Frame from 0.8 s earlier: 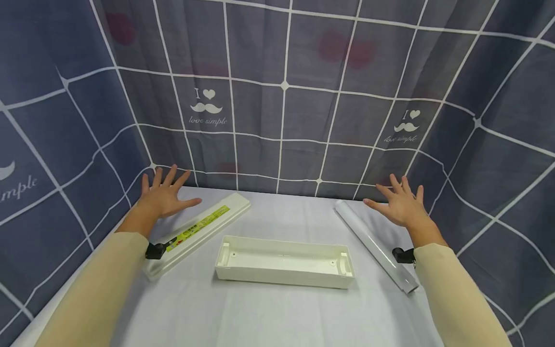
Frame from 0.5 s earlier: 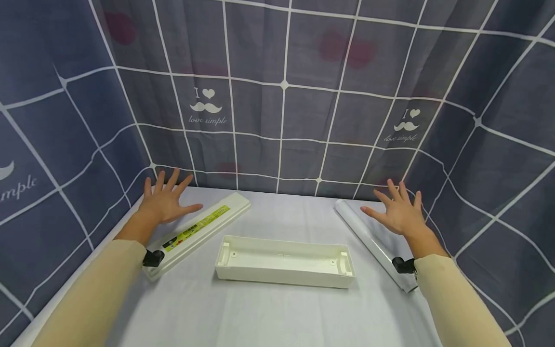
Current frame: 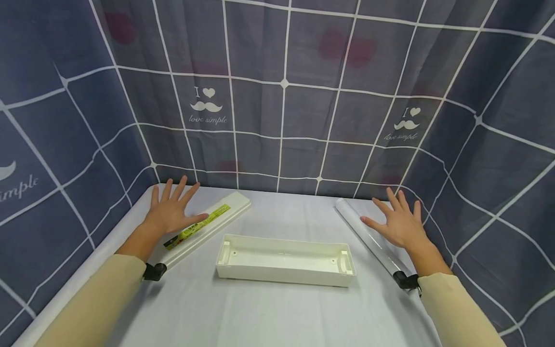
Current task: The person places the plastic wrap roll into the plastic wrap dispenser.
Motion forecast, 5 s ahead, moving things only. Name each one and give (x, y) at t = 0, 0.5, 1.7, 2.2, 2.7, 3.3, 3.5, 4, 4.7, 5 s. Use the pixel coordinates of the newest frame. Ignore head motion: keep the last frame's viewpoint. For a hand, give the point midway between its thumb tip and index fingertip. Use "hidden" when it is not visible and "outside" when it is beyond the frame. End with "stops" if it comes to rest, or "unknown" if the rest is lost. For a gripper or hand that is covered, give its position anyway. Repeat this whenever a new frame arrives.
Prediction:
left hand: (198, 200) (205, 212) (224, 240) (227, 251) stops
right hand: (370, 210) (368, 226) (374, 246) (383, 253) (387, 256) (386, 255) (386, 255) (384, 257) stops

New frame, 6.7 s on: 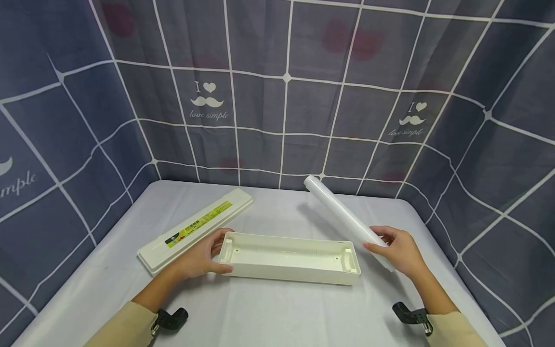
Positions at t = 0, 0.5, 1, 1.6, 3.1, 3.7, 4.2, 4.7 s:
white plastic wrap roll: (349, 221) (341, 215) (329, 216) (316, 219) (293, 238) (288, 245) (287, 249) (286, 253)
right hand: (367, 239) (361, 237) (351, 238) (341, 239) (324, 250) (322, 254) (320, 256) (319, 258)

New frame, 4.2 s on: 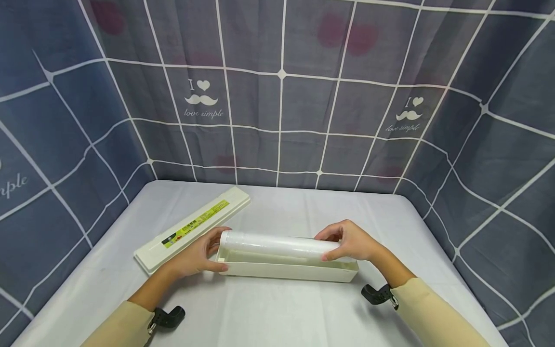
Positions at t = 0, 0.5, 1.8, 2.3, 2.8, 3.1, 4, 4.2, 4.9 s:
right hand: (317, 254) (316, 256) (314, 256) (316, 256) (315, 259) (316, 259) (328, 248) (334, 245) (348, 246)

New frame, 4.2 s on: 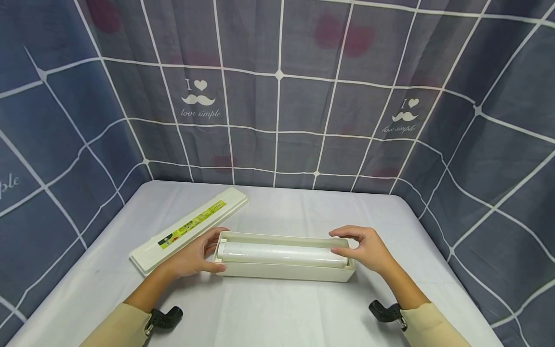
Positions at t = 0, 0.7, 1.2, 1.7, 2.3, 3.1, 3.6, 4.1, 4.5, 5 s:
left hand: (224, 253) (224, 252) (219, 251) (198, 245) (168, 245) (153, 249) (147, 253) (146, 256) stops
right hand: (331, 245) (345, 246) (342, 251) (340, 256) stops

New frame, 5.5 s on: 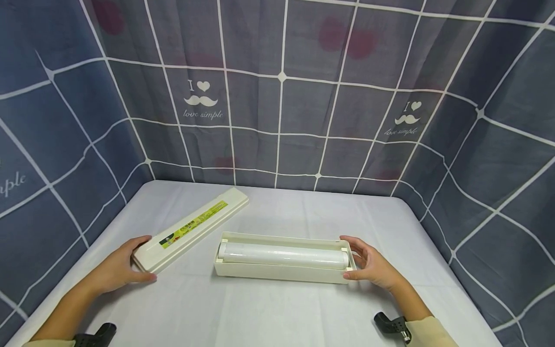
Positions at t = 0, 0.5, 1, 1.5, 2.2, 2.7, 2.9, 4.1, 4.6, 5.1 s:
white dispenser lid with green label: (193, 227) (193, 227) (193, 228) (194, 226) (199, 216) (212, 208) (217, 207) (251, 210) (262, 215) (270, 222)
left hand: (147, 260) (149, 259) (150, 257) (150, 255) (153, 244) (164, 236) (169, 234) (197, 230) (207, 234) (213, 238)
right hand: (342, 258) (342, 258) (341, 258) (342, 258) (342, 258) (342, 258) (342, 258) (342, 254) (339, 242) (336, 225)

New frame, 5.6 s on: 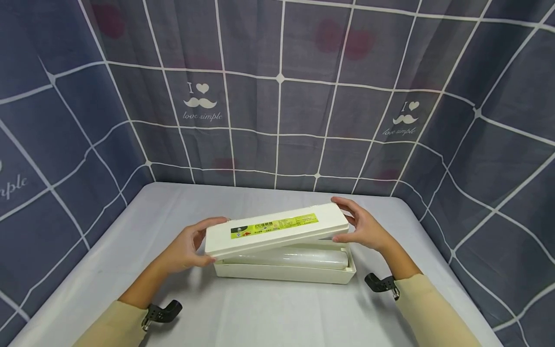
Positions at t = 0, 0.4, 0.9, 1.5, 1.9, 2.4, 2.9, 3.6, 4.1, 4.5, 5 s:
white dispenser lid with green label: (277, 229) (279, 233) (281, 234) (284, 233) (286, 235) (287, 242) (286, 246) stops
left hand: (218, 242) (221, 244) (223, 244) (226, 239) (227, 239) (230, 244) (229, 247) (230, 247) (229, 247) stops
right hand: (332, 220) (329, 227) (333, 229) (336, 234) (340, 239) (342, 249) (340, 254) stops

